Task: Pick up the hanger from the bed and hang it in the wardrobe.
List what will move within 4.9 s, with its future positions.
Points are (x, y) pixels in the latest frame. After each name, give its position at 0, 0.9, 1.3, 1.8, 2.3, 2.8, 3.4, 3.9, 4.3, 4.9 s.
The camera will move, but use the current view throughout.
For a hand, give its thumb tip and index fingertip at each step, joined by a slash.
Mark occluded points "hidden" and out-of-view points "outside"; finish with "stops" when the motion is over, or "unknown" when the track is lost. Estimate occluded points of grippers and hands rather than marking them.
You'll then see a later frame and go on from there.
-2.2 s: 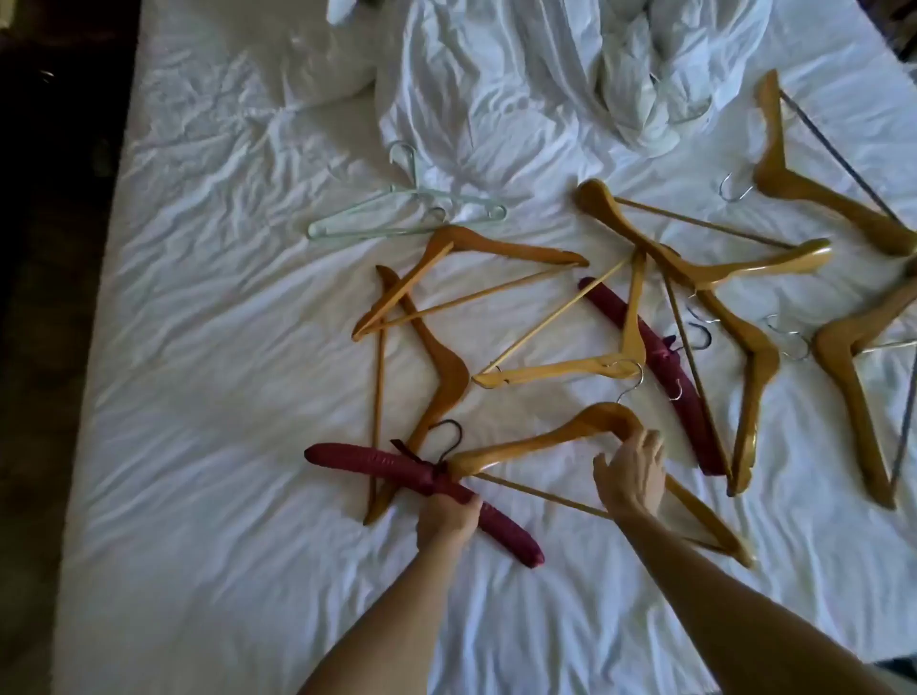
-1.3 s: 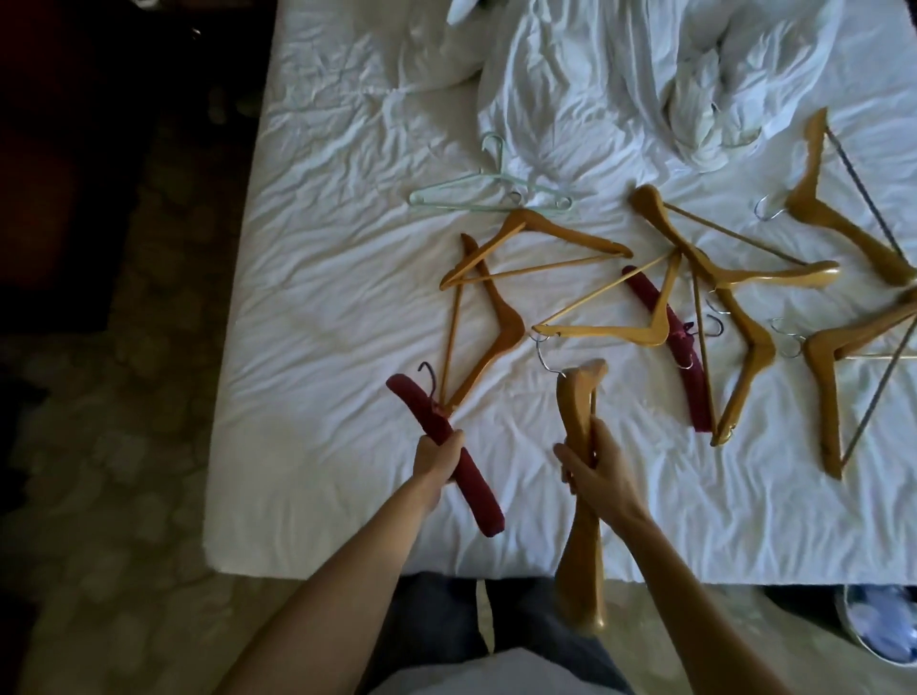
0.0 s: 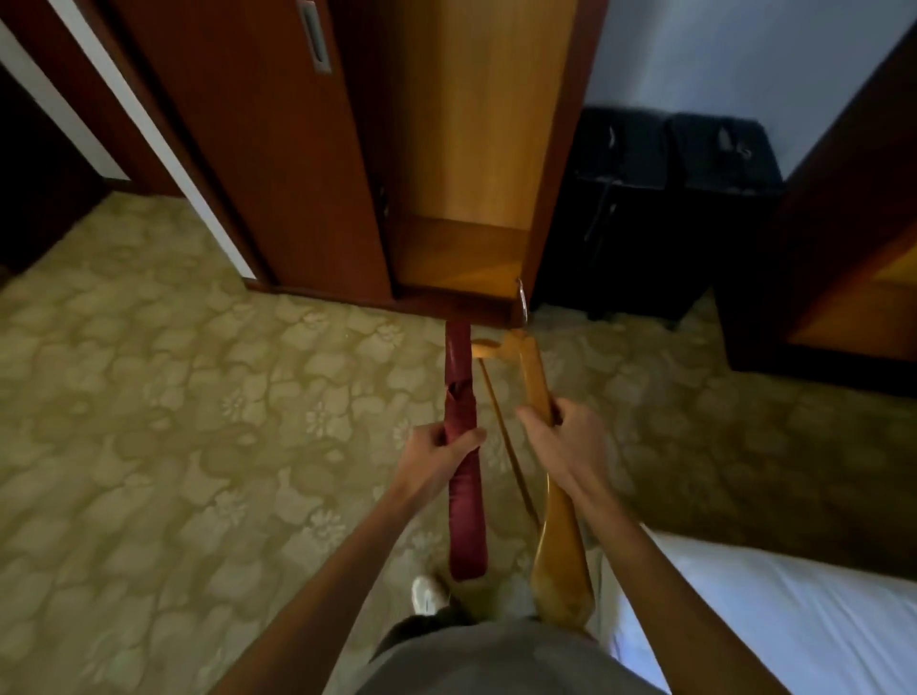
red padded hanger: (461, 423) (463, 34) outside outside outside outside hidden hidden hidden hidden
wide wooden hanger: (540, 401) (511, 31) outside outside outside outside hidden hidden hidden hidden
left hand: (484, 430)/(477, 449) (477, 30)/(468, 51) outside outside outside outside (514, 84)/(511, 87) (470, 213)/(464, 213) (457, 285)/(452, 284) (526, 324)/(522, 318)
right hand: (517, 407)/(523, 427) (496, 18)/(495, 36) outside outside outside outside (518, 72)/(517, 81) (449, 238)/(446, 247) (354, 292)/(350, 282) (498, 450)/(497, 440)

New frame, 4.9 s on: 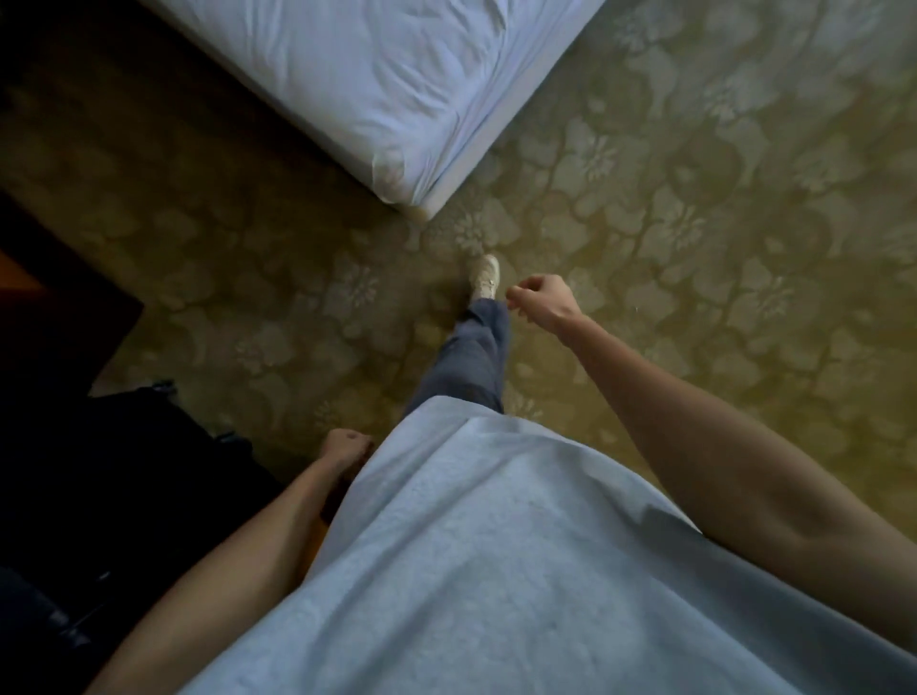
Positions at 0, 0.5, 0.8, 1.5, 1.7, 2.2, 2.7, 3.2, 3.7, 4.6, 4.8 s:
brown wooden hanger: hidden outside outside outside outside outside outside outside outside (560, 465) (492, 628)
light wooden hanger: hidden hidden outside outside outside outside outside outside outside (635, 377) (493, 657)
left hand: (368, 444)/(371, 452) (497, 33)/(501, 48) outside outside outside outside outside outside outside (618, 395)/(613, 374) (523, 586)/(515, 572)
right hand: (512, 294)/(507, 305) (659, 142)/(649, 159) (732, 62)/(723, 73) outside outside outside outside outside outside (636, 379)/(612, 392) (508, 610)/(502, 616)

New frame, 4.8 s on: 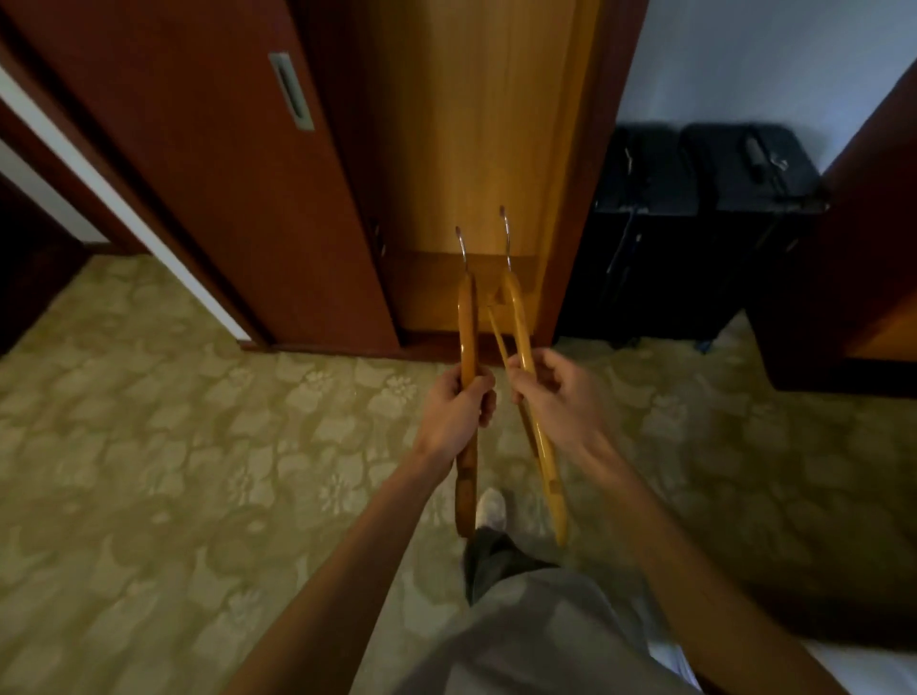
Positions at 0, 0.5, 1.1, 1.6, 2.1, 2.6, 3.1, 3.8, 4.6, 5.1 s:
brown wooden hanger: (467, 351) (421, 135) outside outside outside outside outside hidden hidden hidden
light wooden hanger: (521, 347) (453, 114) outside outside outside outside outside hidden hidden hidden
left hand: (487, 382)/(495, 386) (441, 155)/(446, 160) outside outside outside outside outside (503, 188)/(492, 202) (456, 385)/(448, 375) (514, 391)/(505, 388)
right hand: (510, 367)/(507, 363) (446, 138)/(443, 137) outside outside outside outside outside (504, 215)/(503, 216) (361, 400)/(361, 399) (490, 534)/(496, 543)

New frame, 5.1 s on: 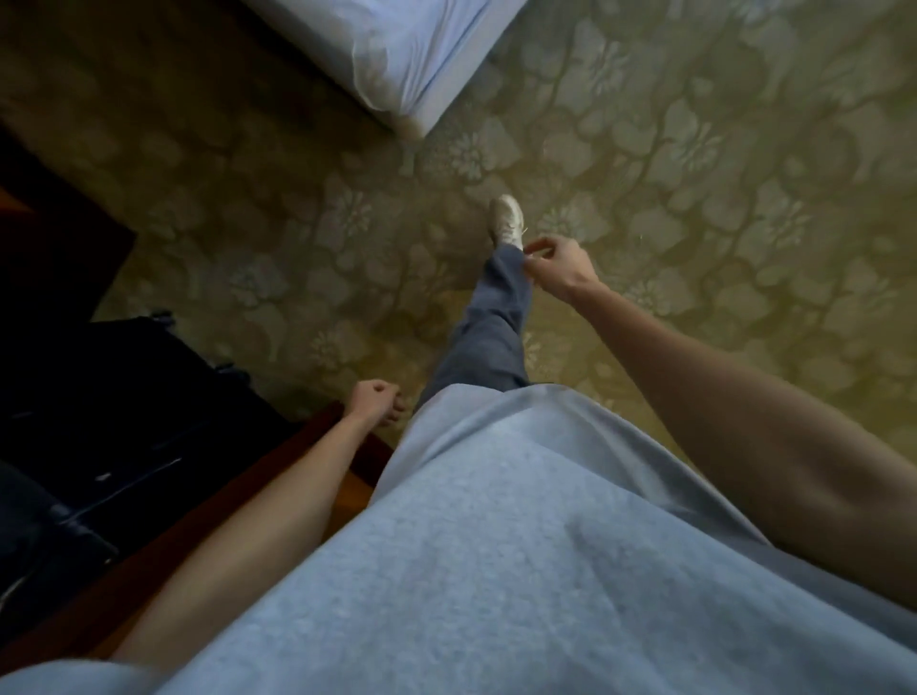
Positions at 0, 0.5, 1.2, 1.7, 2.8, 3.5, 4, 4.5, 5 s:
left hand: (394, 391)/(402, 401) (460, 69)/(467, 79) outside outside outside outside outside outside outside
right hand: (528, 265)/(525, 256) (653, 90)/(644, 106) outside outside outside outside outside outside outside

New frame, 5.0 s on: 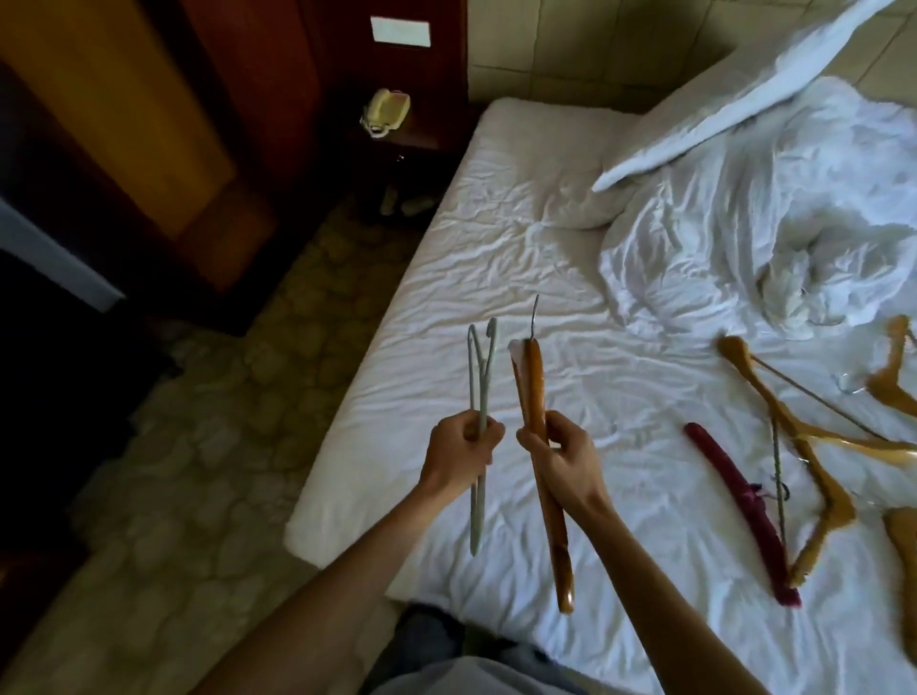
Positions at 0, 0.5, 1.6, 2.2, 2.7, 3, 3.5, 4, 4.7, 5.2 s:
mint green plastic hanger: (479, 423) outside hidden hidden hidden hidden hidden hidden hidden hidden
orange-brown wooden hanger: (539, 423) (187, 596) outside hidden hidden hidden hidden hidden hidden hidden
left hand: (500, 423)/(498, 437) (168, 612)/(188, 632) outside unknown
right hand: (523, 431)/(528, 447) (186, 594)/(202, 595) outside unknown

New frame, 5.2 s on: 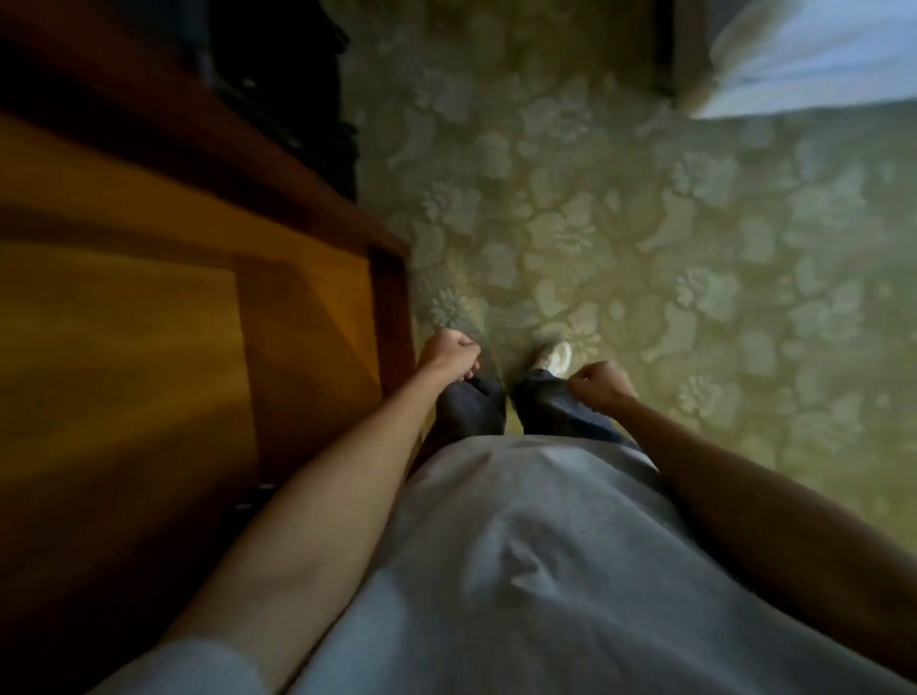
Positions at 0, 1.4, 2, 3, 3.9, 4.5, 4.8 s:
left hand: (473, 350)/(479, 359) outside outside outside outside outside outside
right hand: (572, 384)/(571, 396) outside outside outside outside outside outside

